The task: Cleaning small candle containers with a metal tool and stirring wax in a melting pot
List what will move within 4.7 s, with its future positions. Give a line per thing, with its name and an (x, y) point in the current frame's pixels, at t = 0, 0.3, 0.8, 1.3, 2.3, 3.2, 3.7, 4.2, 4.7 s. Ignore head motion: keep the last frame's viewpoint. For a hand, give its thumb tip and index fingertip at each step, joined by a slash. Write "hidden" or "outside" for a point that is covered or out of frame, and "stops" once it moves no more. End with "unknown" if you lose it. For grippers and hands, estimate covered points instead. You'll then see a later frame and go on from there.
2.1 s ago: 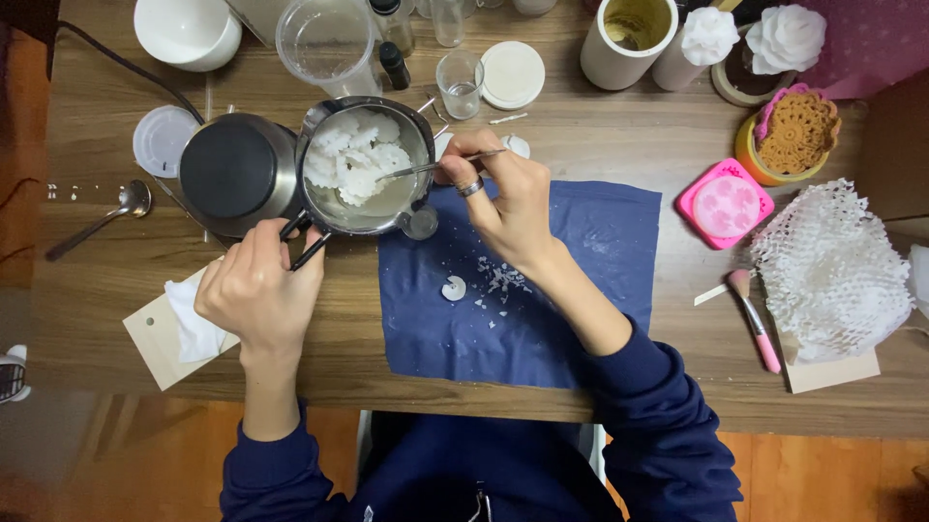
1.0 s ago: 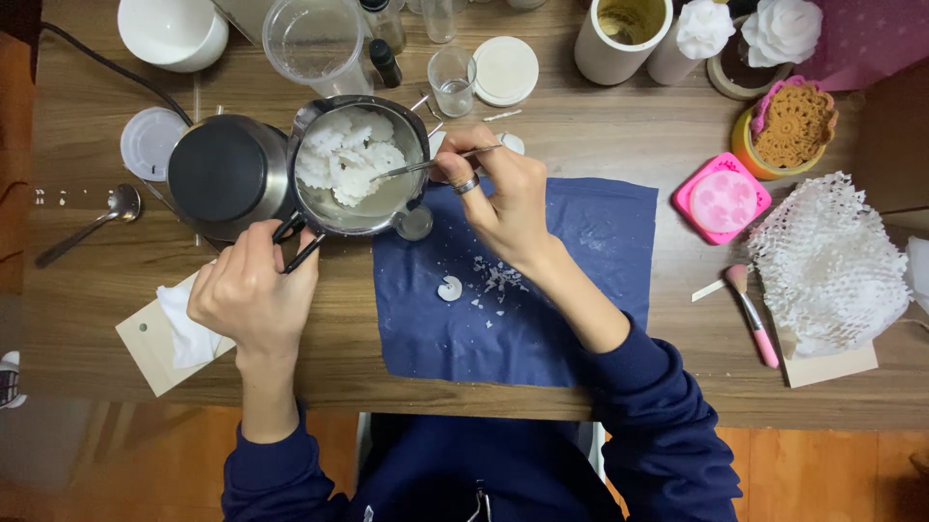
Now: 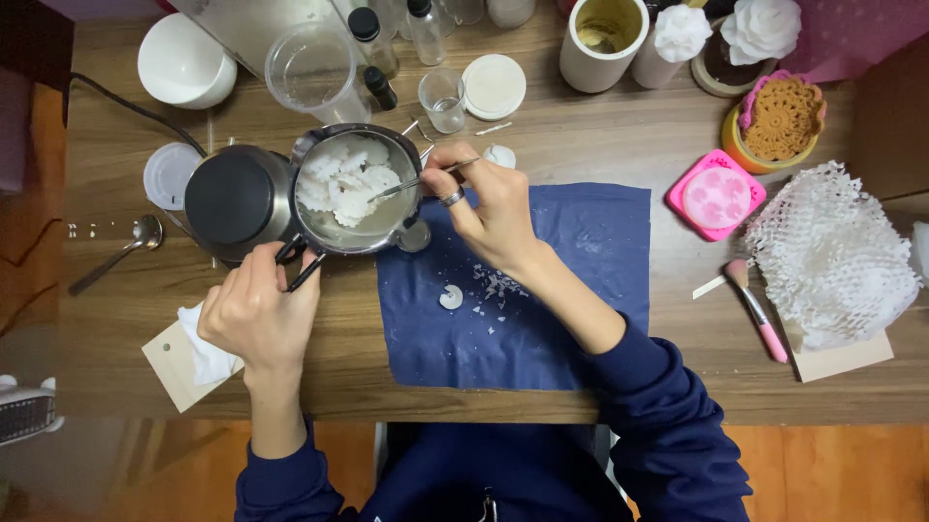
steel melting pot with black handle: (356, 188) (350, 188) (345, 189) (312, 190) (188, 183) stops
thin metal sculpting tool: (421, 180) (423, 181) (445, 173) (508, 139) (484, 148) (492, 193) (399, 263) (393, 294) (538, 224)
left hand: (297, 255)/(285, 257) (298, 253)/(282, 256) (305, 256)/(282, 256) (285, 254)/(244, 235) (197, 270)/(104, 239) (364, 244)/(356, 248) (250, 234)/(269, 242) (190, 250)/(215, 258) (162, 200)/(161, 205)
right hand: (425, 171)/(426, 171) (427, 171)/(428, 171) (450, 161)/(451, 164) (553, 121)/(540, 129) (553, 101)/(527, 120) (558, 150)/(523, 172) (468, 272)/(444, 269) (478, 332)/(452, 317) (660, 271)/(625, 243)

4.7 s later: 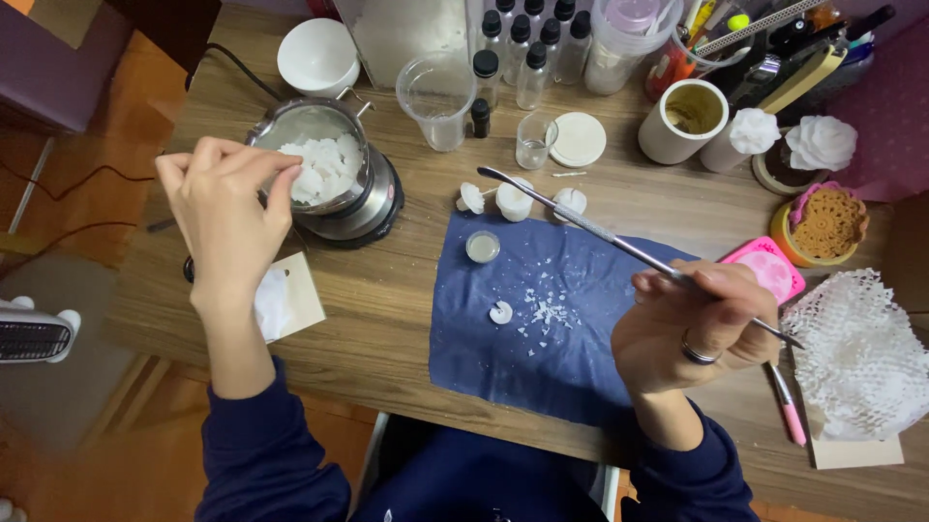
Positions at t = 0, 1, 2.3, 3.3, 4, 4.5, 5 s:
thin metal sculpting tool: (636, 254) (666, 270) (658, 277) (444, 213) (434, 211) stops
left hand: (299, 164)/(296, 169) (368, 181)/(347, 184) (320, 179)/(326, 181) (351, 209)/(321, 192) (345, 205)/(327, 195) (345, 205)/(329, 197) (335, 209)/(324, 196)
right hand: (745, 312)/(713, 285) (784, 336)/(743, 304) (697, 339)/(672, 292) (389, 203)/(390, 211) stops

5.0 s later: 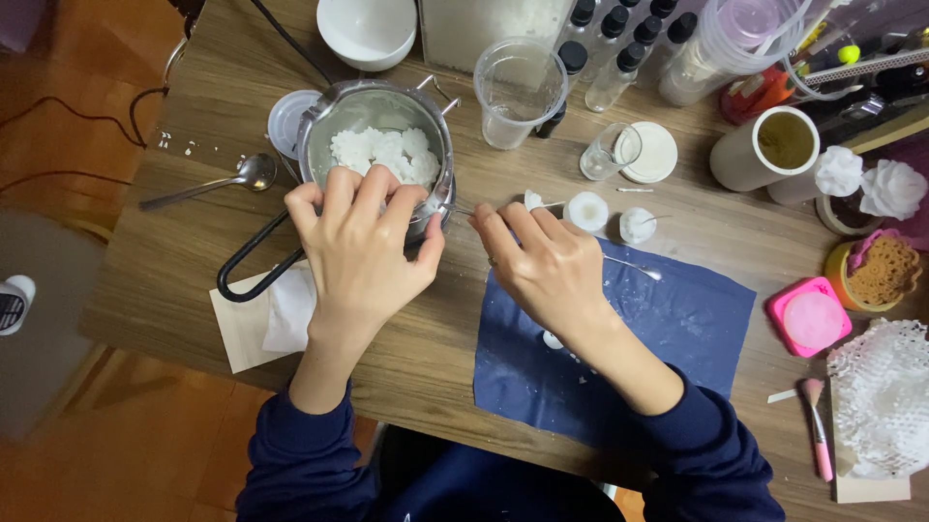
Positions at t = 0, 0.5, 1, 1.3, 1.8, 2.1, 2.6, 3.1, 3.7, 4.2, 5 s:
thin metal sculpting tool: (549, 239) (548, 239) (544, 238) (545, 238) (539, 235) (566, 237) (620, 245) (634, 256) (642, 265) (677, 285) (702, 360)
small white wax candle piece: (552, 341) (552, 341) (552, 341) (552, 341) (552, 341) (552, 341) (552, 341) (552, 341) (552, 341) (552, 341) (579, 341)
left hand: (430, 219)/(419, 203) (430, 219)/(417, 204) (421, 213)/(418, 206) (427, 217)/(419, 208) (411, 210)/(420, 203) (432, 208)/(418, 201) (430, 190)/(423, 204) (414, 179)/(409, 191) (379, 164)/(380, 175) (374, 137)/(355, 166) (594, 353)/(594, 328)
right hand: (496, 214)/(493, 225) (489, 220)/(486, 223) (489, 217)/(487, 224) (491, 218)/(490, 223) (485, 217)/(482, 220) (511, 220)/(501, 215) (560, 212)/(554, 215) (573, 222)/(568, 227) (582, 232)/(573, 237) (609, 251)/(614, 247) (661, 341)/(658, 336)

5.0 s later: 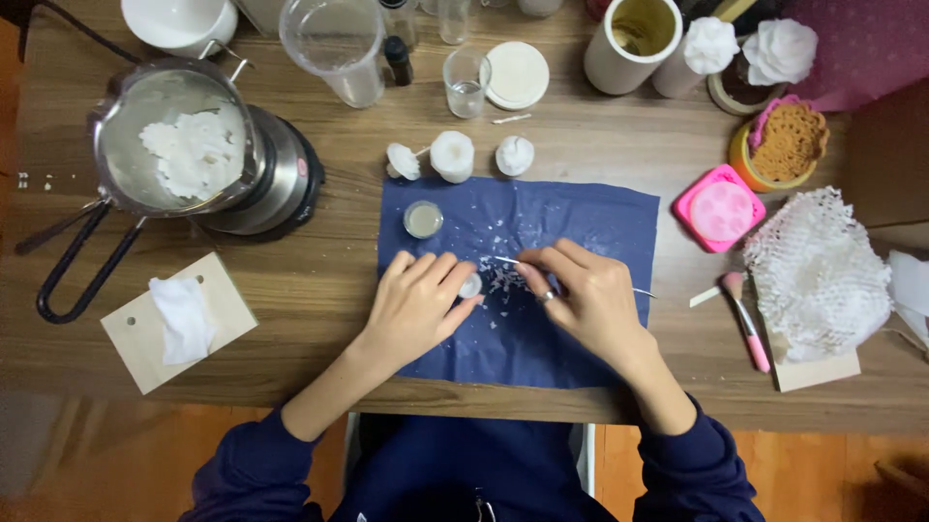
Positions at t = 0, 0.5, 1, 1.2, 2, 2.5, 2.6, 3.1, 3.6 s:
thin metal sculpting tool: (566, 276) (558, 274) (528, 281) (521, 283) (357, 458) (451, 502) (477, 465) (594, 191) (594, 194)
small white wax candle piece: (469, 286) (484, 251) (492, 265) (487, 263) (528, 136) (561, 34) (587, 49) (505, 301) hidden
left hand: (479, 294)/(473, 270) (505, 261)/(500, 232) (501, 266)/(514, 242) (498, 261)/(507, 242) (594, 156)/(573, 163) (565, 45)/(547, 64) (593, 48)/(574, 85) (507, 307)/(526, 317) (732, 480)/(714, 437)
right hand: (522, 265)/(521, 262) (522, 261)/(517, 255) (504, 274)/(510, 257) (502, 272)/(501, 256) (331, 458)/(333, 424) outside outside (544, 187)/(551, 177) (550, 182)/(556, 178)

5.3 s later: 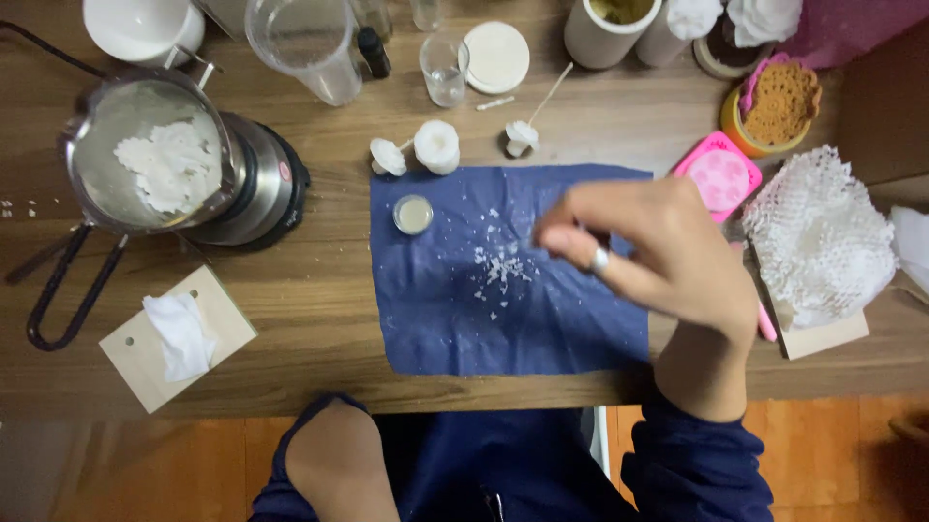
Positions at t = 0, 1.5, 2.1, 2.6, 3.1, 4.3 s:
thin metal sculpting tool: (610, 239) (563, 257) (535, 263) (530, 264) (544, 265) (543, 266)
small white wax candle piece: hidden (483, 238) (466, 254) (459, 257) (460, 249) (467, 250)
left hand: outside (508, 257)/(495, 230) (502, 268)/(478, 239) (490, 262)/(472, 247) (489, 247)/(472, 248) (500, 256)/(465, 251)
right hand: (549, 241)/(549, 255) (521, 252)/(510, 245) (497, 273)/(481, 270) (494, 271)/(474, 264) (524, 275)/(490, 251) (503, 264)/(505, 275)

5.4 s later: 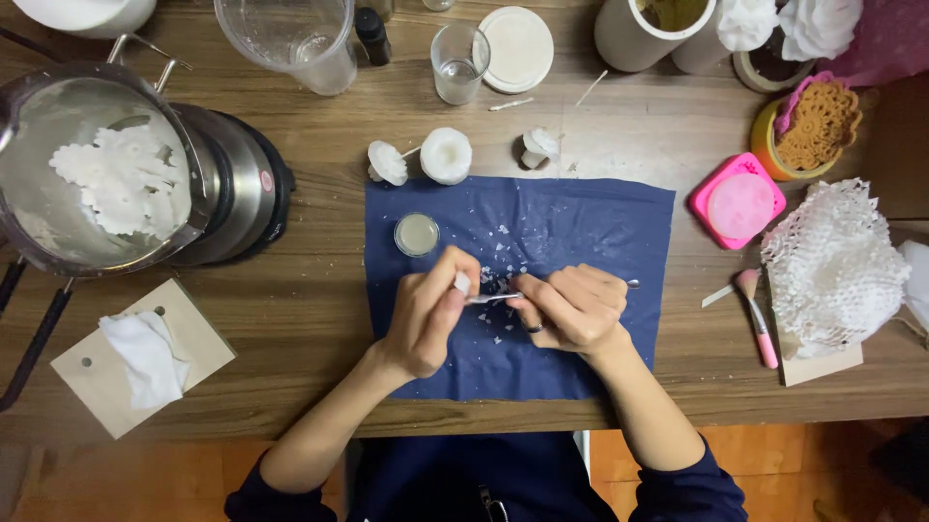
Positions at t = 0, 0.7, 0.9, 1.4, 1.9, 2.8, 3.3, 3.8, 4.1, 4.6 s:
small white wax candle piece: (462, 284) (479, 291) (472, 296) (482, 292) (483, 296) (494, 306) (481, 289) (476, 281) (499, 295) (496, 305)
left hand: (458, 297)/(473, 295) (487, 304)/(498, 279) (481, 324)/(490, 283) (502, 311)/(499, 270) (508, 311)/(507, 267) (498, 295)/(511, 283) (492, 274)/(501, 259) (502, 295)/(489, 249) (497, 295)/(520, 268) (510, 307)/(524, 279)
right hand: (517, 298)/(522, 287) (513, 307)/(514, 301) (530, 323)/(530, 317) (530, 301)/(526, 295) (518, 299)/(522, 326) (519, 293)/(521, 315) (510, 283)/(510, 286) (522, 284)/(521, 270) (531, 283)/(531, 300) (527, 287)/(530, 305)

